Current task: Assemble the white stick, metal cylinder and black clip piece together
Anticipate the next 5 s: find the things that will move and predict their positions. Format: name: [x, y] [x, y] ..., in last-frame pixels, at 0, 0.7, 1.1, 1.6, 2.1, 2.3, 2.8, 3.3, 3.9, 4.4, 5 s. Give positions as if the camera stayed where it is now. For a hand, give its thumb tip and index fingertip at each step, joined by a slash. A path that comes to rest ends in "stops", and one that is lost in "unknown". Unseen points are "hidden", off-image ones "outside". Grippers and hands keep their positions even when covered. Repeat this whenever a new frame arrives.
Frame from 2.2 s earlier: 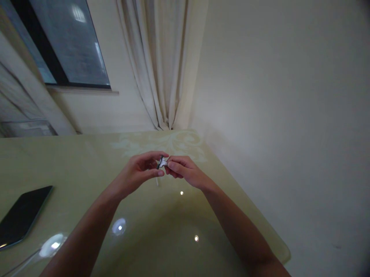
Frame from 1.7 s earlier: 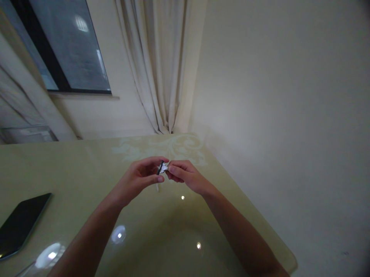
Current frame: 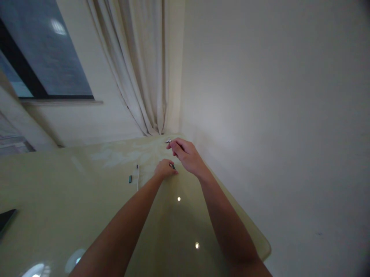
black and silver razor handle: [175, 144] [163, 154] [161, 157] [155, 167] [155, 164] [156, 164] [155, 165] [153, 167] [151, 169] [152, 168] [157, 177]
green and black razor cartridge: [131, 179] [131, 179] [130, 178] [123, 162] [129, 166] [129, 167] [129, 169] [127, 167] [123, 169] [125, 173] [131, 172]
right hand: [170, 141]/[167, 149] [156, 153]/[158, 160] [155, 156]/[154, 162] [148, 159]/[149, 170] [141, 164]/[144, 170] [140, 166]/[142, 167] [141, 169]/[139, 172] [139, 170]/[140, 174] [139, 171]/[138, 177] [139, 174]/[138, 176] [146, 179]/[140, 171]

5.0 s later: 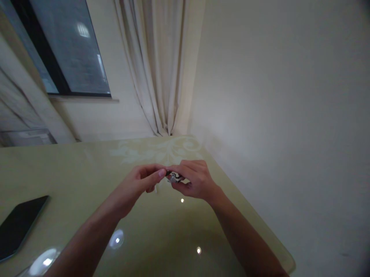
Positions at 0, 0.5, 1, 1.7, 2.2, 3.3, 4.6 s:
black and silver razor handle: [180, 178] [180, 163] [178, 167] [177, 168] [177, 170] [178, 170] [192, 152]
green and black razor cartridge: [168, 172] [162, 163] [162, 164] [162, 166] [162, 168] [162, 168] [181, 148]
left hand: [167, 172]/[170, 174] [163, 168]/[164, 159] [163, 171]/[164, 158] [165, 174]/[164, 160] [166, 176]/[164, 161] [165, 177]/[163, 160] [159, 169]/[158, 167]
right hand: [171, 180]/[165, 171] [172, 164]/[168, 166] [169, 167]/[166, 172] [169, 169]/[169, 176] [167, 171]/[167, 178] [167, 170]/[165, 174] [185, 153]/[184, 157]

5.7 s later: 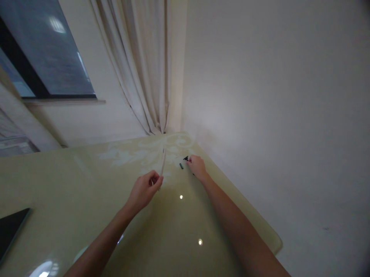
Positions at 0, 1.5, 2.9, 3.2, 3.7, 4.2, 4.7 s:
green and black razor cartridge: [181, 165] [160, 165] [155, 163] [155, 164] [154, 165] [161, 164] [161, 168]
white toothbrush: [162, 167] [179, 147] [168, 156] [169, 155] stops
left hand: [163, 177]/[158, 185] [164, 169]/[160, 159] [160, 168]/[150, 156] [161, 168]/[148, 160] [156, 166]/[147, 164] [158, 171]/[155, 165] [164, 174]/[162, 160]
right hand: [187, 163]/[188, 163] [168, 154]/[171, 160] [161, 164]/[163, 169] [161, 166]/[162, 169] [161, 161]/[164, 166] [165, 155]/[169, 160] [162, 156]/[163, 163]

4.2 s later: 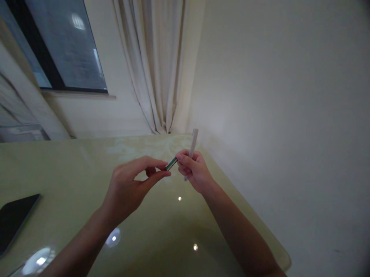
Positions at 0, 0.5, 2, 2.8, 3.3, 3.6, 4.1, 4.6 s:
green and black razor cartridge: [171, 164] [171, 168] [168, 165] [157, 155] [157, 156] [157, 155] [155, 153] [154, 154]
white toothbrush: [191, 153] [190, 156] [186, 156] [173, 156] [171, 159] [169, 161] [176, 155] [172, 157]
left hand: [169, 171]/[166, 165] [174, 175]/[173, 160] [170, 170]/[170, 156] [159, 160]/[158, 148] [157, 161]/[157, 148] [156, 160]/[156, 146] stops
right hand: [177, 155]/[179, 161] [173, 157]/[173, 164] [171, 159]/[171, 164] [174, 156]/[167, 164] stops

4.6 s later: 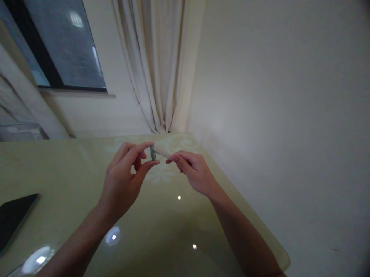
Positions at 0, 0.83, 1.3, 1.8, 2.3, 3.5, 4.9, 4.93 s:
white toothbrush: [171, 157] [172, 158] [170, 160] [170, 162] [171, 162] [180, 154] [174, 162] [172, 164]

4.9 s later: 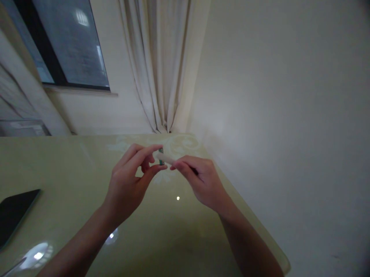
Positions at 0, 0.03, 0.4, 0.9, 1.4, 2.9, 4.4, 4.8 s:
green and black razor cartridge: [161, 156] [161, 155] [160, 155] [160, 156] [160, 156] [159, 157] [156, 167] [156, 167]
white toothbrush: [176, 163] [174, 165] [176, 163] [182, 156] [180, 156] [179, 159] [167, 172] [167, 169]
left hand: [161, 161]/[162, 147] [161, 161]/[162, 147] [161, 160]/[160, 146] [160, 162]/[161, 147] [160, 162]/[160, 147] [160, 161]/[160, 147] [157, 171]/[156, 163] [157, 171]/[157, 163]
right hand: [179, 159]/[174, 167] [176, 161]/[172, 169] [179, 159]/[174, 167] [180, 157]/[174, 166] [179, 157]/[173, 165] [178, 159]/[173, 168] [165, 168]/[164, 179] [167, 167]/[166, 177]

